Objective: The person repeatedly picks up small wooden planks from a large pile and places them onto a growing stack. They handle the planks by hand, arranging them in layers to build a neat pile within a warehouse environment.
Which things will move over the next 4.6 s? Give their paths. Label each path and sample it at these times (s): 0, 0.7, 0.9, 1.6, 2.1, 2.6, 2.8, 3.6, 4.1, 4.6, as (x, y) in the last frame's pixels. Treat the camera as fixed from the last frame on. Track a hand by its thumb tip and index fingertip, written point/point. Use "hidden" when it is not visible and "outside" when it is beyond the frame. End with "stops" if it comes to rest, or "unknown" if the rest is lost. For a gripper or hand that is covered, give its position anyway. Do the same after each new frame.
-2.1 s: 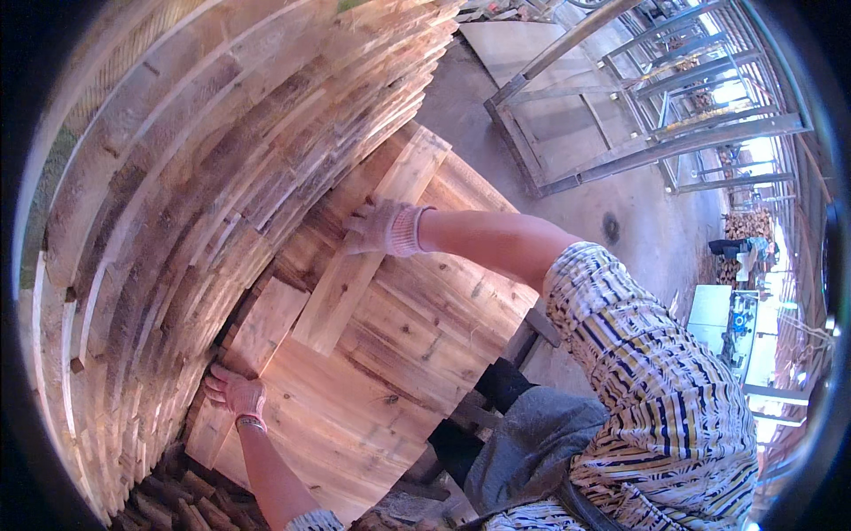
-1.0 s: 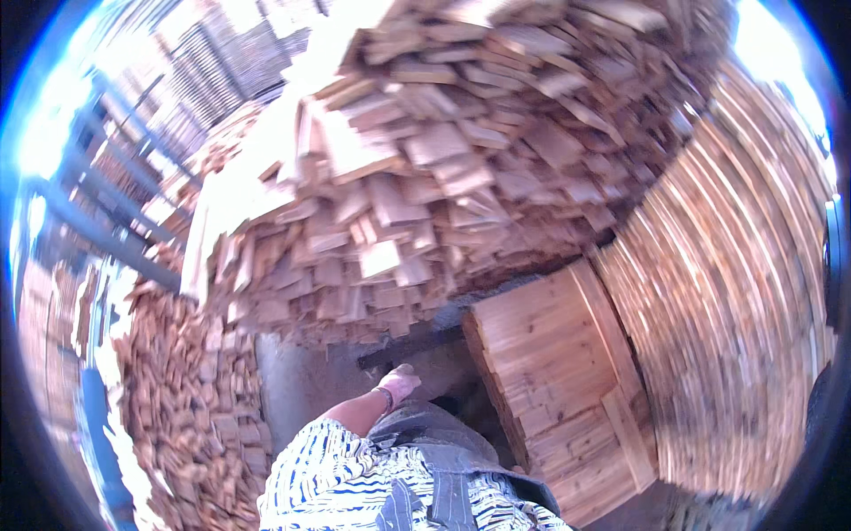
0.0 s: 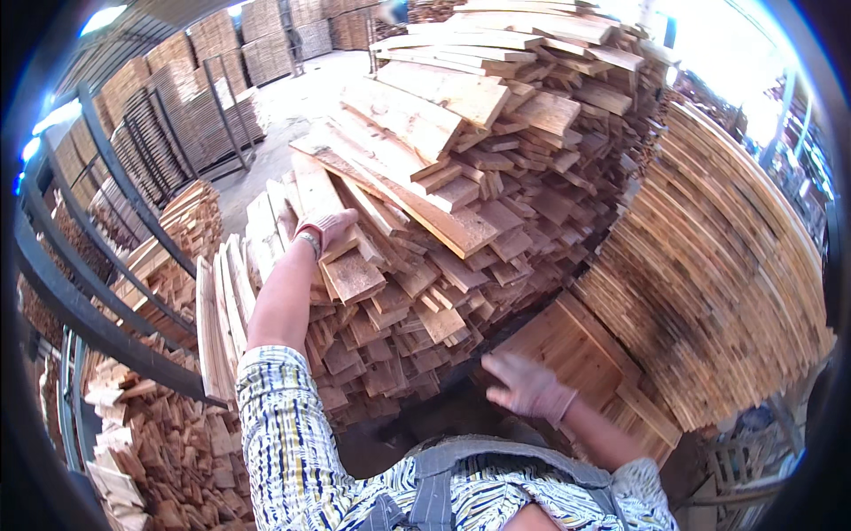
long pale wooden plank: (319, 202) (318, 212) (312, 242) (393, 369) (574, 340) (573, 399) (544, 392) (535, 398) (538, 402) (542, 395)
knotty wooden plank: (402, 117) (399, 111) (439, 156) (571, 299) (644, 355) (621, 442) (609, 444) (612, 470) (605, 477) (612, 464)
left hand: (354, 217)/(345, 226) (336, 235)/(302, 216) (321, 271)/(294, 251) (395, 387)/(378, 379) (592, 375)/(575, 322) (555, 421)/(575, 383) (529, 410)/(549, 385) (512, 399)/(534, 383) (525, 399)/(526, 400) (545, 452)/(536, 434)
right hand: (490, 391)/(488, 356) (422, 139)/(423, 118) (494, 219)/(497, 174) (622, 405)/(587, 370) (650, 378)/(633, 366) (614, 481)/(632, 462) (604, 480)/(623, 461) (610, 489)/(623, 468) (609, 483)/(613, 470) (575, 454)/(586, 433)

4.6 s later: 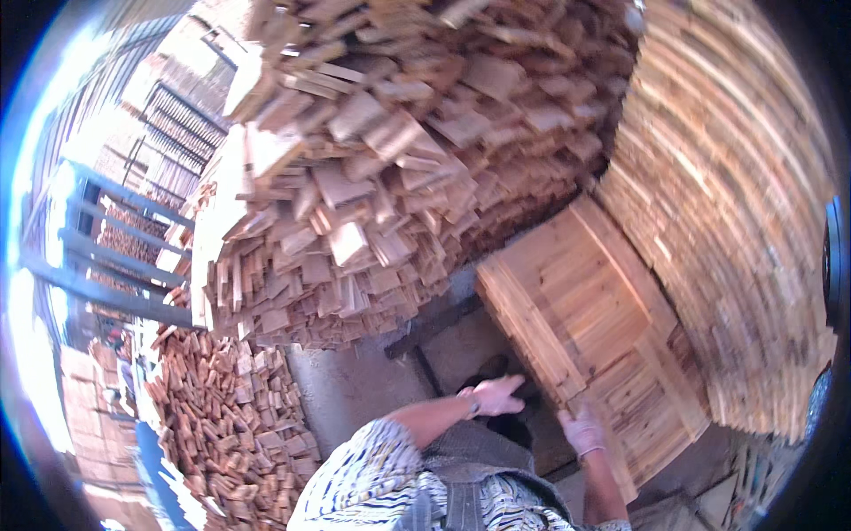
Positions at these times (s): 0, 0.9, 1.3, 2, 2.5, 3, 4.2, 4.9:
bundle of wide wooden planks: hidden hidden (260, 72) (260, 72) (244, 108) (236, 116) (217, 154) (219, 160)
left hand: (518, 407)/(518, 380) (410, 350)/(410, 324) (369, 358)/(374, 326) (203, 260)/(193, 240) (199, 138)/(220, 132) (202, 150)/(217, 140) (182, 183)/(199, 172) (185, 181)/(204, 174)
right hand: (560, 418)/(582, 392) (148, 223)/(150, 74) (123, 170)/(116, 43) (275, 130)/(305, 122) (252, 174)/(248, 188) (219, 119)/(248, 111) (206, 114)/(228, 78) (194, 169)/(222, 150)

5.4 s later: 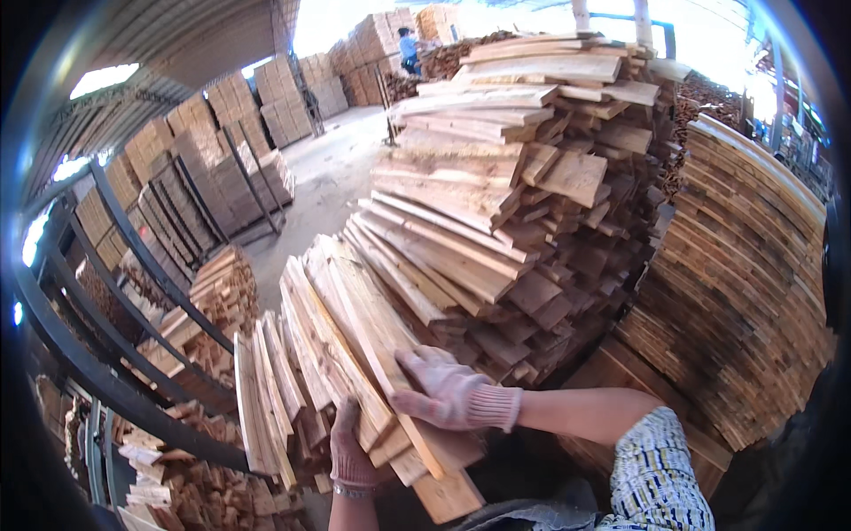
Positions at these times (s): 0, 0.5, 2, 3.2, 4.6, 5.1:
bundle of wide wooden planks: (372, 358) (391, 391) (692, 467) (642, 430) (614, 412) (609, 412)
left hand: (344, 391)/(362, 372) (343, 423)/(376, 416) (690, 470)/(685, 459) (600, 444)/(591, 417) (586, 412)/(583, 391) (574, 408)/(569, 389)
right hand: (393, 387)/(402, 348) (411, 380)/(395, 374) (703, 476)/(698, 477) (628, 443)/(652, 435) (617, 423)/(641, 419) (625, 424)/(642, 428)

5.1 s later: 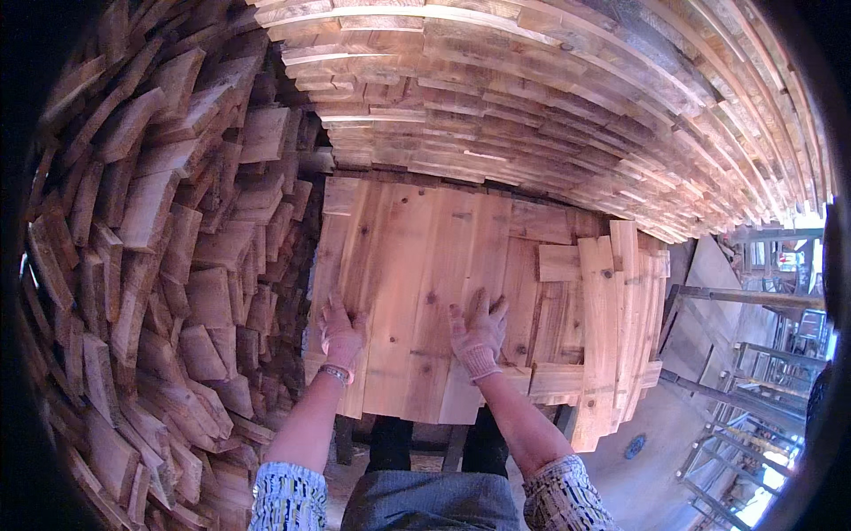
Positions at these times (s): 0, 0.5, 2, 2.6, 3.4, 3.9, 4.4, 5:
bundle of wide wooden planks: (415, 299) (396, 287) (402, 276) stops
wide plank with dark knots: (598, 339) (598, 339) (570, 316) (523, 328) (480, 307) (499, 307) (480, 300) (508, 303)
left hand: (361, 315)/(334, 291) (344, 299)/(314, 270) (408, 331)/(348, 294) (423, 328)/(361, 291) (407, 323)/(348, 286) (392, 320)/(342, 280) (397, 324)/(342, 285) (399, 328)/(343, 290)
right hand: (452, 309)/(489, 290) (428, 302)/(467, 278) (553, 358)/(588, 325) (495, 358)/(536, 333) (471, 326)/(504, 298) (491, 317)/(524, 292) (467, 322)/(508, 291) (537, 325)/(569, 301)

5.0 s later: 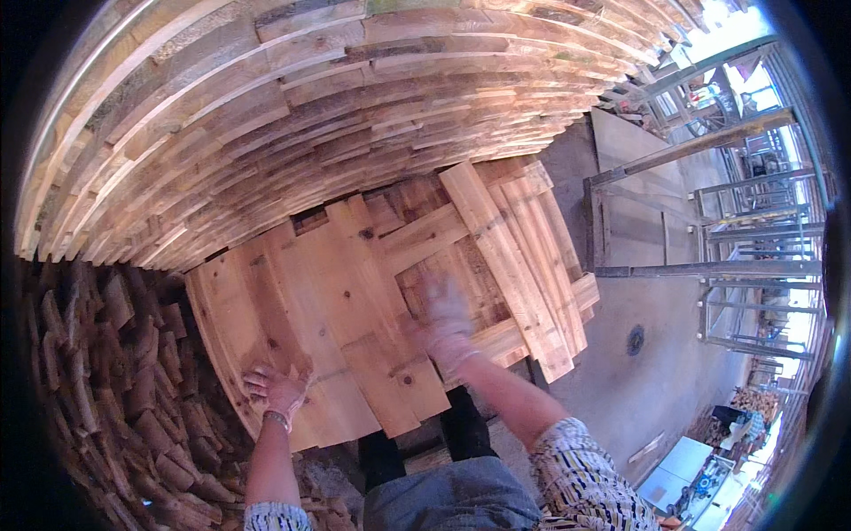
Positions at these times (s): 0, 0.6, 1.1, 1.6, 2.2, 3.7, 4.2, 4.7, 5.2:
slim knotty wooden plank: (508, 268) (418, 288) (422, 291) (422, 291) (422, 291) (422, 291) (422, 291) hidden hidden
slim pale wooden plank: (539, 263) (539, 263) (545, 272) (548, 262) (482, 267) (497, 281) (497, 281) hidden hidden
left hand: (310, 372)/(252, 365) (305, 372)/(248, 363) (301, 373)/(246, 361) (300, 375)/(244, 364) (308, 375)/(249, 366) (381, 508)/(365, 504) (443, 528)/(428, 521) outside outside
right hand: (413, 317)/(436, 277) (426, 330)/(441, 297) (517, 300)/(532, 270) (535, 290)/(553, 250) (483, 287)/(500, 253) (507, 351)/(484, 355) (430, 379)/(420, 390) (388, 359)/(388, 352) outside

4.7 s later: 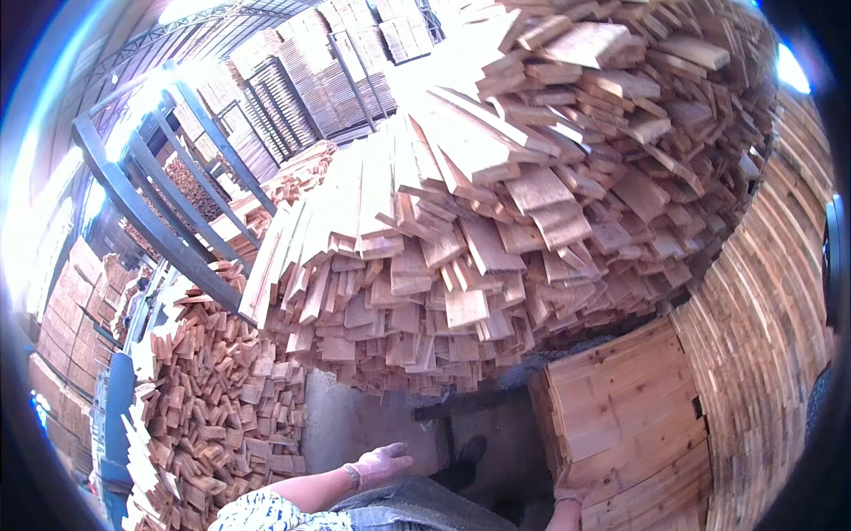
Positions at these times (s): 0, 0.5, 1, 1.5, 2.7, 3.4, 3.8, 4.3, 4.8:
bundle of long wooden planks: (392, 179) (392, 179) (383, 180) (386, 180) (406, 288) (407, 336) (490, 351) (709, 390) (680, 461)
left hand: (413, 462)/(403, 448) (397, 291)/(381, 272) (397, 207)/(375, 216) (398, 200)/(375, 213) (350, 308)/(393, 316) (346, 374)/(379, 360) (425, 455)/(431, 389) (641, 494)/(670, 455) (651, 501)/(670, 442)
right hand: (585, 467)/(580, 466) (458, 346)/(471, 312) (402, 257)/(438, 210) (425, 251)/(461, 210) (466, 379)/(474, 366) (427, 384)/(450, 328) (529, 487)/(581, 390) (670, 475)/(722, 454) (642, 470)/(668, 477)

